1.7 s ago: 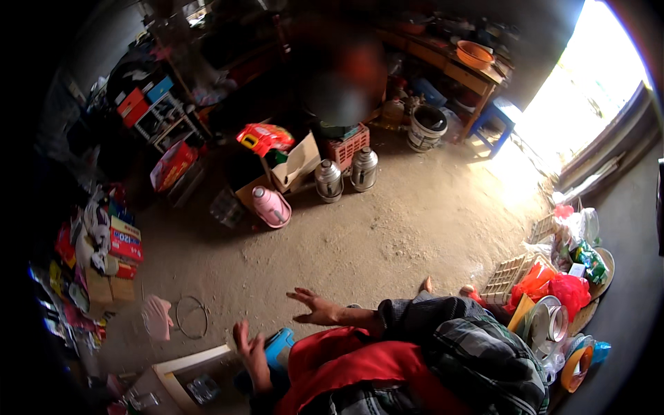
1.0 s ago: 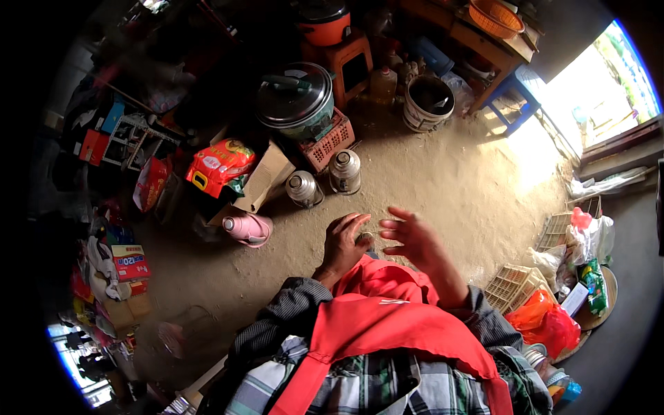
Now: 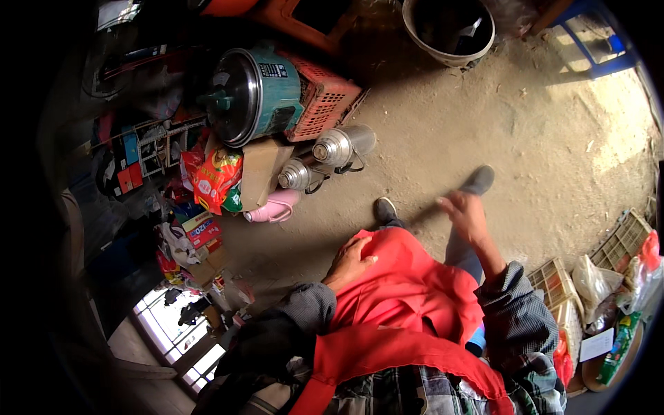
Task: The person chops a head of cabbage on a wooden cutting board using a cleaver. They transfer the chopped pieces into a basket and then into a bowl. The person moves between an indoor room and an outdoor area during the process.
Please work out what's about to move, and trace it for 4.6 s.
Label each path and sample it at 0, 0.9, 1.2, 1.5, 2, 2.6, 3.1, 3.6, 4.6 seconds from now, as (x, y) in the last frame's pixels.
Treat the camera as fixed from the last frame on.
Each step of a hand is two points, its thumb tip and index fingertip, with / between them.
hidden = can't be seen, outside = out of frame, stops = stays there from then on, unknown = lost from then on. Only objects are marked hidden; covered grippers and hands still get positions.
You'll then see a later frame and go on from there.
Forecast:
left hand: (375, 258)/(369, 238) (362, 250)/(360, 240) (370, 257)/(367, 250) (367, 260)/(365, 252) (465, 98)/(458, 91) unknown
right hand: (439, 201)/(447, 209) (333, 129)/(337, 131) (363, 188)/(363, 192) (425, 236)/(431, 238) (611, 106)/(609, 109) unknown

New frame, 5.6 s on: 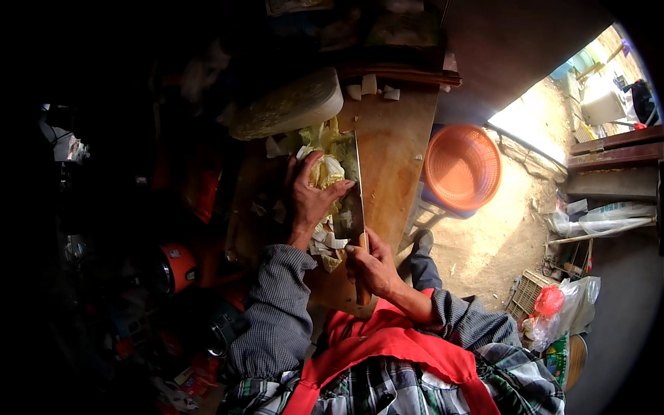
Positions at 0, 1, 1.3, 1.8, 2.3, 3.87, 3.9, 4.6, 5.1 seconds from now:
cleaver with wooden handle: (357, 202) (490, 181) (486, 170) (366, 252) (317, 218) (331, 165) (326, 169) (290, 190) (270, 196)
pile of chopped cabbage leaves: (325, 172) (477, 156) (470, 172) (458, 177) stops
napa cabbage half: (288, 107) (288, 107) (288, 107) (295, 106) (296, 107) (271, 245) (278, 250) (296, 247) (306, 247)
left hand: (347, 184)/(322, 154) (484, 171)/(475, 144) (468, 168)/(460, 150) (275, 99)/(262, 94) (296, 105)/(283, 83) (269, 237)/(257, 214) (276, 242)/(264, 223) (295, 239)/(277, 229) (296, 236)/(285, 235)
right hand: (349, 247)/(347, 229) (479, 210)/(478, 197) (482, 208)/(486, 188) (419, 279)/(414, 264) (367, 239)/(359, 224) (375, 203)/(375, 186) (372, 208)/(371, 189) (346, 225)/(337, 193) (320, 219)/(316, 199)

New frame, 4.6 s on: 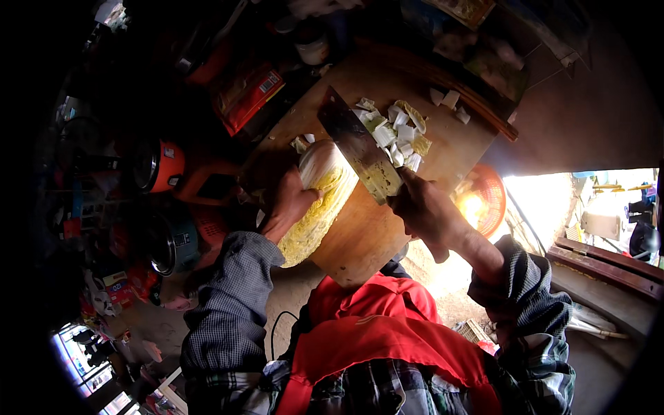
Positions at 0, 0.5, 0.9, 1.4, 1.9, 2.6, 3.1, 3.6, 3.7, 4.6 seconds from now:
cleaver with wooden handle: (362, 147) (340, 142) (343, 137) (354, 146) (373, 140) (344, 134) (344, 127) (344, 136) (350, 130) (415, 142)
napa cabbage half: (314, 201) (322, 205) (330, 199) (346, 182) (333, 190) (332, 195) (331, 188) (334, 189) (339, 185) (336, 207)
left hand: (320, 192)/(305, 176) (320, 191)/(307, 184) (323, 186)/(313, 169) (329, 184)/(328, 162) (318, 177)/(316, 161) (313, 181)/(309, 154) (321, 179)/(316, 156) (322, 177)/(318, 162) (329, 177)/(325, 157) (343, 233)/(351, 225)
right hand: (397, 203)/(396, 172) (376, 187)/(377, 168) (386, 171)/(383, 160) (397, 170)/(389, 154) (406, 185)/(408, 176) (380, 172)/(372, 165) (368, 160)/(365, 156) (378, 168)/(372, 162) (388, 167)/(382, 158) (425, 200)/(425, 188)

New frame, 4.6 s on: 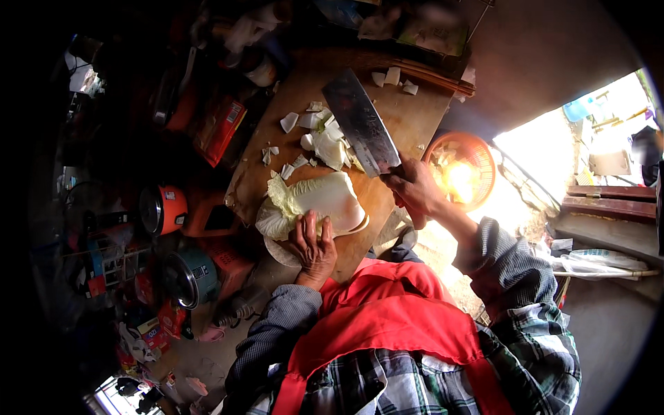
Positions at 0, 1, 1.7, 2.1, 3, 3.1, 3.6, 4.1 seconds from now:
cleaver with wooden handle: (363, 127) (425, 142) (373, 138) (305, 161) (320, 168) (318, 166) (300, 175) (330, 180)
napa cabbage half: (313, 206) (320, 192) (320, 194) (314, 196) (316, 194) (315, 188) stops
left hand: (325, 228)/(327, 219) (318, 141)/(317, 129) (327, 226)/(310, 191) (316, 220)/(294, 192) (319, 214)/(301, 194) stops
right hand: (387, 178)/(387, 167) (422, 193)/(422, 182) (414, 182)/(415, 174) (359, 161)/(352, 151) (365, 171)/(358, 163) (364, 164)/(355, 156) (351, 171)/(339, 162) (381, 174)/(371, 167)

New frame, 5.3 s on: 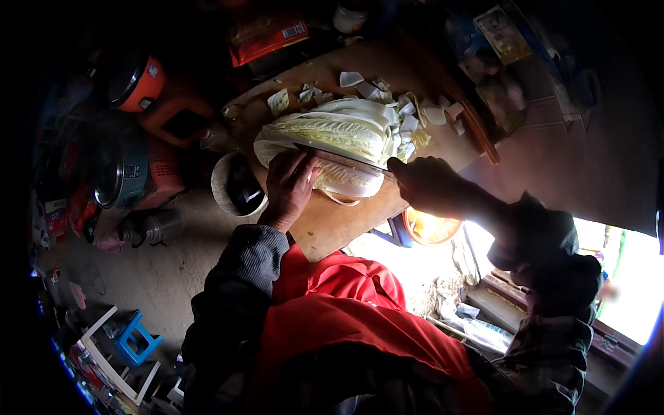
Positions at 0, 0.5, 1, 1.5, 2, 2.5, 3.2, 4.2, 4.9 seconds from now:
cleaver with wooden handle: (344, 158) (363, 167) (364, 178) (356, 184) (378, 180) (420, 171) (396, 131) (408, 127) (391, 123)
napa cabbage half: (328, 147) (337, 141) (336, 146) (328, 147) (331, 145) (348, 145) (340, 152) (346, 144) (349, 155)
left hand: (316, 171)/(317, 158) (319, 164)/(319, 153) (315, 175)/(316, 167) (314, 182)/(316, 174) (316, 207)/(321, 180) (322, 180)/(361, 119) (321, 182)/(349, 123) (349, 169)/(326, 112) (359, 169)/(350, 118)
right hand: (406, 187)/(399, 172) (408, 193)/(407, 184) (415, 207)/(416, 197) (407, 209)/(403, 196) (419, 211)/(419, 199) (420, 226)/(425, 216) (434, 167)/(432, 157) (429, 185)/(432, 172) (421, 168)/(428, 160)

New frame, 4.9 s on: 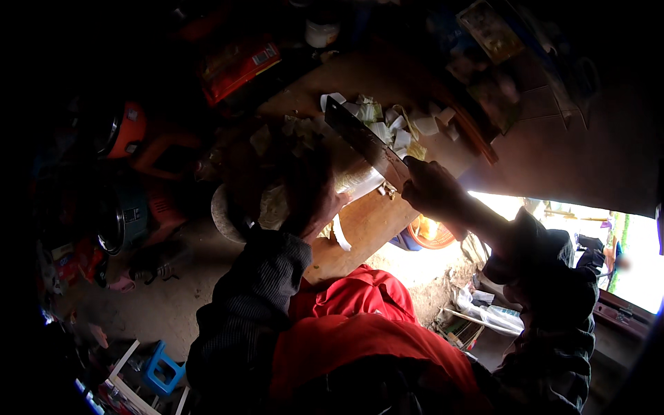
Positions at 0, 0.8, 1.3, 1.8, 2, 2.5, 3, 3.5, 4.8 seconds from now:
cleaver with wooden handle: (367, 145) (365, 156) (346, 135) (361, 159) (360, 165) (345, 165) (345, 156) (341, 170) (349, 153)
napa cabbage half: (332, 185) (333, 183) (323, 175) (322, 181) (325, 186) (321, 190) (306, 182) (309, 188) (311, 183)
left hand: (345, 195)/(324, 147) (340, 193)/(317, 147) (338, 196)/(309, 139) (329, 202)/(300, 149) (330, 206)/(314, 160) (330, 201)/(308, 157) (321, 199)/(288, 151) (313, 213)/(281, 161) (326, 209)/(287, 148)
right hand: (406, 187)/(412, 176) (397, 198)/(397, 187) (375, 179)/(372, 167) (400, 205)/(403, 190) (398, 208)/(403, 195) (378, 205)/(380, 190) (375, 192)/(381, 182) (380, 222)/(383, 202) (388, 203)/(392, 186)

